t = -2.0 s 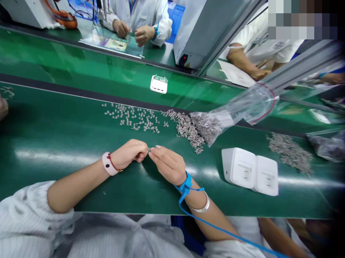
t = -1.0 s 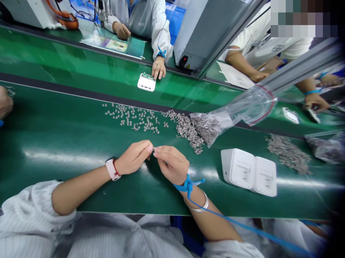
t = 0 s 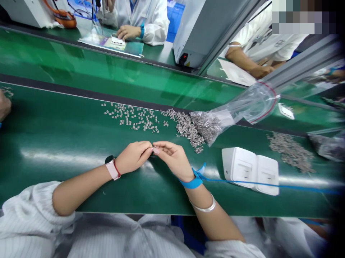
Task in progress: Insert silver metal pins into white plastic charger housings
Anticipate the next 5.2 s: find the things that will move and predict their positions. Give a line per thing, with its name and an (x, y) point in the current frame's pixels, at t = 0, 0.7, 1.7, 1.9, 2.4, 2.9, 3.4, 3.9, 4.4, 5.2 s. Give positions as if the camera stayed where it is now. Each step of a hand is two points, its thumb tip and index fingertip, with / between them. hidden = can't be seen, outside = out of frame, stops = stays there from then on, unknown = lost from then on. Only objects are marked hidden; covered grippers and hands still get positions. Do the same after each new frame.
small cluster of silver metal pins: (153, 148) (150, 155) (153, 155) (153, 155) (148, 149) (146, 150) (148, 149) (154, 150) (155, 153) (153, 149)
left hand: (153, 149)/(150, 156) (155, 150)/(147, 162) (152, 152)/(148, 160) (156, 153)/(145, 163) (151, 142)/(148, 150) (145, 136)/(150, 136) (149, 143)/(151, 140) (152, 152)/(152, 149) (154, 153)/(153, 153) (154, 149)/(151, 152)
right hand: (154, 149)/(153, 145) (154, 158)/(149, 159) (152, 159)/(154, 160) (154, 161)/(155, 163) (167, 142)/(165, 145) (171, 136)/(170, 138) (166, 150)/(159, 144) (157, 152)/(159, 150) (156, 154)/(157, 155) (154, 150)/(152, 148)

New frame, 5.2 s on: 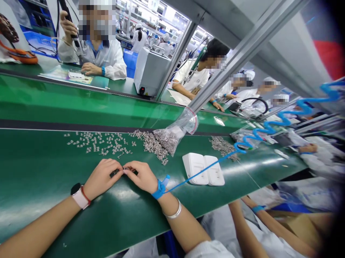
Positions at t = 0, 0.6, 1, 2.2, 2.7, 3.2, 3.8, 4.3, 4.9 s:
small cluster of silver metal pins: (123, 171) (124, 170) (124, 169) (127, 169) (126, 170) (128, 171) (131, 169) (133, 174) (128, 177)
left hand: (124, 171)/(122, 174) (125, 172)/(127, 171) (121, 167)/(122, 170) (125, 175)/(126, 175) (122, 173)/(123, 173) (120, 173)/(119, 175) (119, 169)/(116, 174) (120, 174)/(116, 180) (118, 169)/(116, 173)

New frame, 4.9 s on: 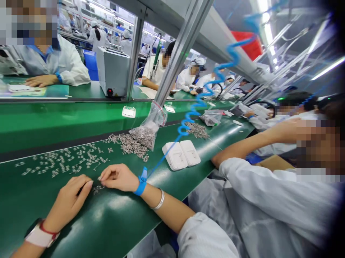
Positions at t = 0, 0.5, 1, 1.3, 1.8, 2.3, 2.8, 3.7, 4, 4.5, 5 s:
white plastic charger housing: (174, 156) (174, 156) (173, 157) (173, 160) (131, 208) (90, 208) (78, 207) (75, 208) (77, 205) stops
left hand: (93, 184)/(92, 188) (96, 171)/(96, 173) (98, 187)/(96, 183) (107, 186)/(110, 184) (127, 215)/(130, 210) (113, 210)/(108, 204) (100, 202)/(98, 197) (84, 196)/(86, 195) (89, 210)/(88, 207) (93, 220)/(94, 211) (91, 216)/(88, 202)
right hand: (100, 184)/(104, 180) (115, 161)/(111, 161) (162, 152)/(166, 145) (175, 168)/(176, 163) (138, 215)/(134, 217) (113, 157)/(113, 158) (113, 163)/(109, 163) (88, 192)/(86, 195) (91, 189)/(90, 192) (89, 192)/(88, 195) (90, 193)/(88, 195)

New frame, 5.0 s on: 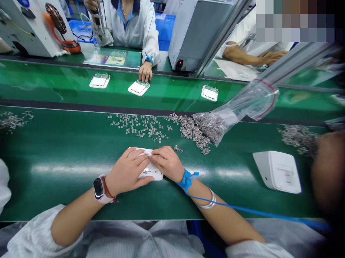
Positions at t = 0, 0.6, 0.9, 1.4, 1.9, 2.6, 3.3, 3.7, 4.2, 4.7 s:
white plastic charger housing: (144, 164) (144, 162) (97, 158) (36, 157) stops
white plastic charger housing: (278, 171) (278, 171) (278, 171) (237, 184) (150, 172) (150, 173) (152, 172) stops
left hand: (153, 177)/(150, 165) (154, 177)/(152, 172) (107, 165)/(106, 161) (112, 167)/(113, 162) (165, 196)/(163, 189) (154, 172)/(156, 168) (154, 167)/(153, 166) (159, 181)/(160, 180) (160, 185)/(158, 176) (159, 187)/(157, 170)
right hand: (152, 158)/(149, 159) (152, 154)/(148, 146) (232, 158)/(236, 151) (247, 196)/(241, 188) (169, 149)/(168, 151) (160, 163)/(155, 161) (160, 165)/(158, 167) (158, 161)/(157, 163) (158, 166)/(155, 167) (159, 166)/(155, 166)

